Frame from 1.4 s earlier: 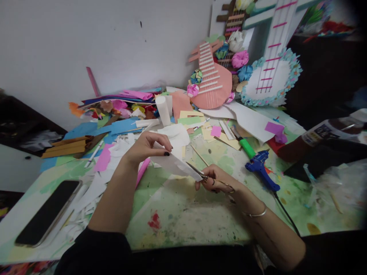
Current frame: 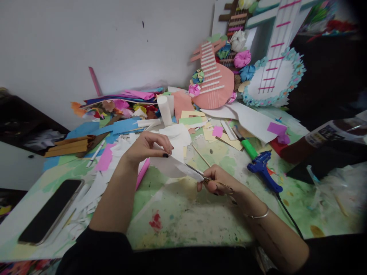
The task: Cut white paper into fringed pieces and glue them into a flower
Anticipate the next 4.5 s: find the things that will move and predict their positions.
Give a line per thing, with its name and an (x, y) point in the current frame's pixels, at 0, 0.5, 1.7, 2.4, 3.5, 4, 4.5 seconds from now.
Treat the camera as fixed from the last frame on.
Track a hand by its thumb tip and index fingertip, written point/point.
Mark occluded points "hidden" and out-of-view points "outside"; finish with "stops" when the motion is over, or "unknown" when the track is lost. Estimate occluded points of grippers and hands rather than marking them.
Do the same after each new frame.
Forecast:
white paper sheet: (175, 167) (181, 169) (181, 168) (183, 171) (186, 166) stops
left hand: (169, 155)/(168, 154) (171, 157)/(171, 156) (174, 159)/(175, 158) (179, 161)/(180, 159) (183, 157)/(183, 153) (184, 163)/(186, 158) (188, 169)/(196, 147)
right hand: (209, 187)/(198, 191) (212, 188)/(196, 192) (209, 186)/(197, 192) (213, 187)/(194, 193) (208, 193)/(190, 187) stops

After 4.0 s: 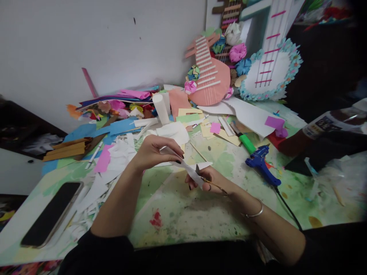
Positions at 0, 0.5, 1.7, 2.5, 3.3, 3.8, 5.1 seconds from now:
white paper sheet: (182, 163) (184, 162) (188, 164) (182, 165) (184, 170) stops
left hand: (181, 160)/(182, 156) (185, 167)/(192, 145) (187, 167)/(193, 144) (182, 160)/(182, 156) (186, 167)/(186, 164) (186, 168)/(187, 165) (188, 171)/(189, 168)

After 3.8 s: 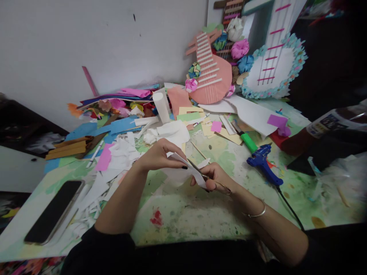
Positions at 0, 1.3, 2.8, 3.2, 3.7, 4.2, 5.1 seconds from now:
gold-handled scissors: (204, 176) (204, 178) (218, 146) (214, 148) stops
white paper sheet: (182, 170) (182, 172) (172, 166) (180, 171) stops
small white paper strip: hidden hidden hidden (195, 159) (201, 144) (203, 146) (204, 146)
left hand: (186, 167)/(187, 164) (188, 171)/(189, 167) (181, 153)/(180, 151) (187, 150)/(181, 156) (174, 161)/(173, 152) (170, 160)/(170, 151) (193, 179)/(195, 176)
right hand: (210, 186)/(192, 186) (207, 193)/(192, 187) (219, 152)/(215, 145) (196, 170)/(194, 152) (211, 153)/(211, 163) (206, 161)/(201, 162) (216, 152)/(220, 149)

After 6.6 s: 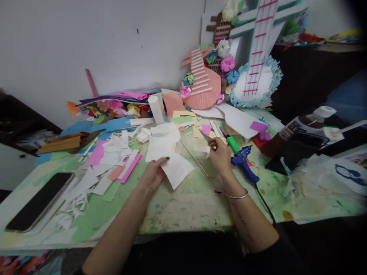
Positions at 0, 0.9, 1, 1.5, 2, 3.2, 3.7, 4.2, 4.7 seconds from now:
gold-handled scissors: (211, 142) (208, 144) (205, 145) (189, 152) (188, 153) stops
white paper sheet: (176, 168) (172, 151) (169, 147) (161, 149) (162, 153) stops
small white paper strip: (202, 149) (198, 147) (196, 147) (185, 161) (181, 163) stops
left hand: (167, 158)/(167, 155) (163, 147)/(165, 144) (161, 146)/(164, 140) (151, 147)/(154, 141) (152, 148)/(157, 144) (152, 149)/(158, 142) stops
right hand: (213, 148)/(209, 142) (202, 147)/(200, 141) (199, 151)/(198, 143) (192, 159)/(193, 147) (190, 161)/(191, 150) (185, 163)/(186, 157) (187, 162)/(187, 156) stops

